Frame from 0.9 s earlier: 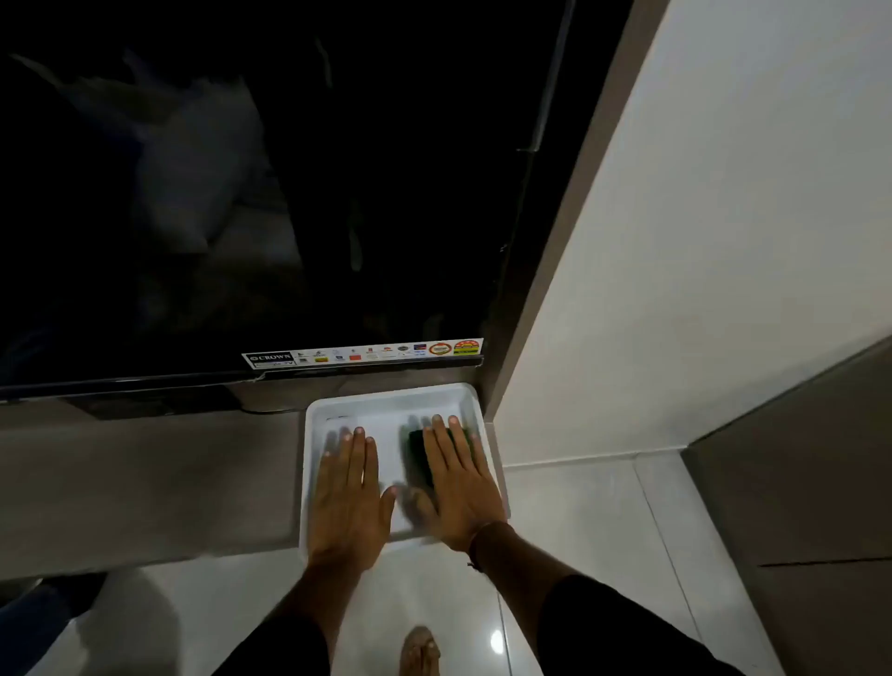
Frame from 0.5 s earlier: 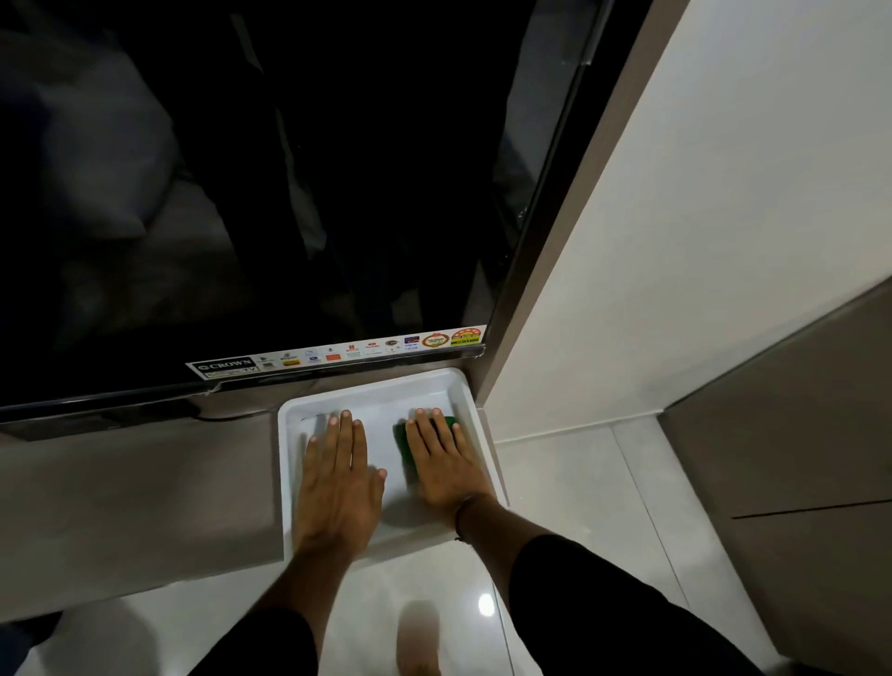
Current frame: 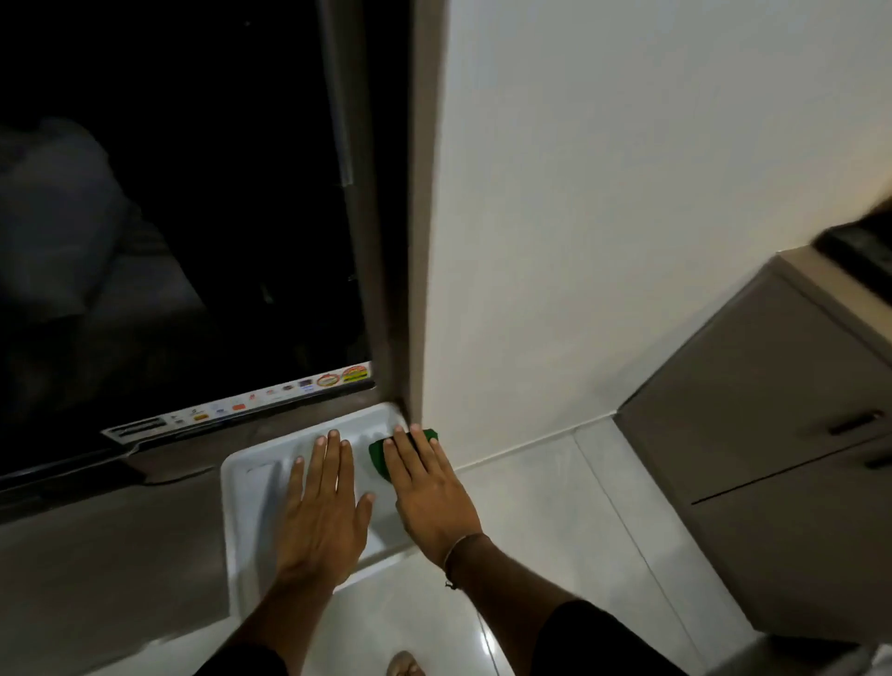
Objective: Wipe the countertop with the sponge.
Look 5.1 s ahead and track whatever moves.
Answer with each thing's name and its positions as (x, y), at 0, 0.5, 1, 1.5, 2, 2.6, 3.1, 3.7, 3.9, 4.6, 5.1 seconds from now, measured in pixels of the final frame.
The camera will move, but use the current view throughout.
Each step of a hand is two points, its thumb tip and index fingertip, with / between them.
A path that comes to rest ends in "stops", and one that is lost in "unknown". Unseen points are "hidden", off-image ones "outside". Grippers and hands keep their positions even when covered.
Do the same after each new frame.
green sponge: (400, 454) (840, 450) outside outside outside outside outside outside outside outside outside
left hand: (370, 483)/(336, 452) (793, 453)/(747, 402) outside outside outside outside outside outside outside outside outside
right hand: (397, 482)/(391, 433) (842, 475)/(867, 427) outside outside outside outside outside outside outside outside outside

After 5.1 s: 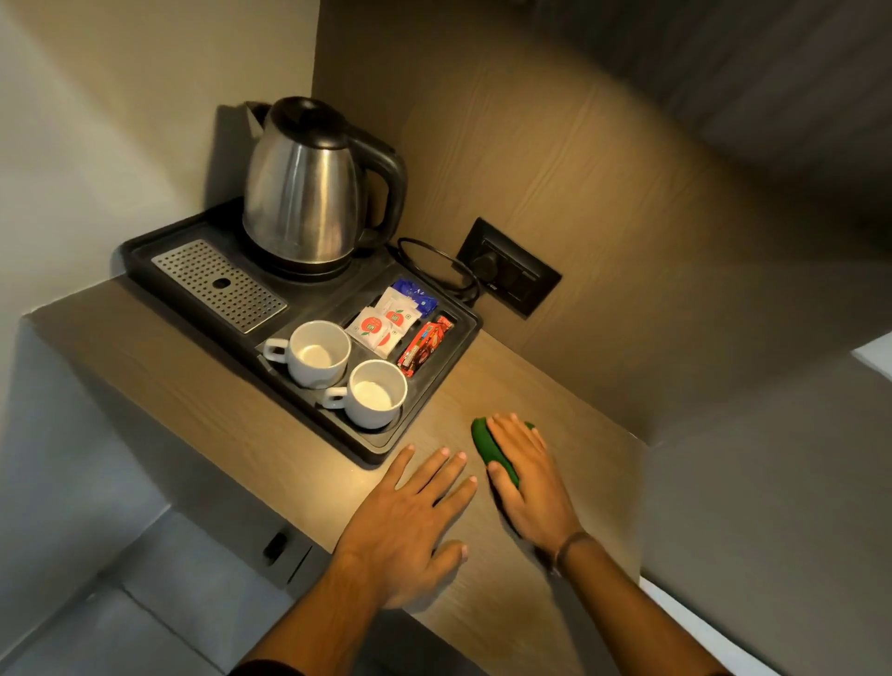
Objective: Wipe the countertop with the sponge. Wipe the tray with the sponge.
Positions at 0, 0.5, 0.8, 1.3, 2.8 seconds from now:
green sponge: (500, 447) (539, 569) (534, 540) (555, 564) hidden
left hand: (471, 541)/(477, 471) (471, 544)/(477, 473) (469, 544)/(475, 473) (442, 578)/(436, 486) unknown
right hand: (498, 464)/(497, 420) (532, 578)/(537, 523) (524, 542)/(536, 492) (542, 580)/(559, 519) unknown

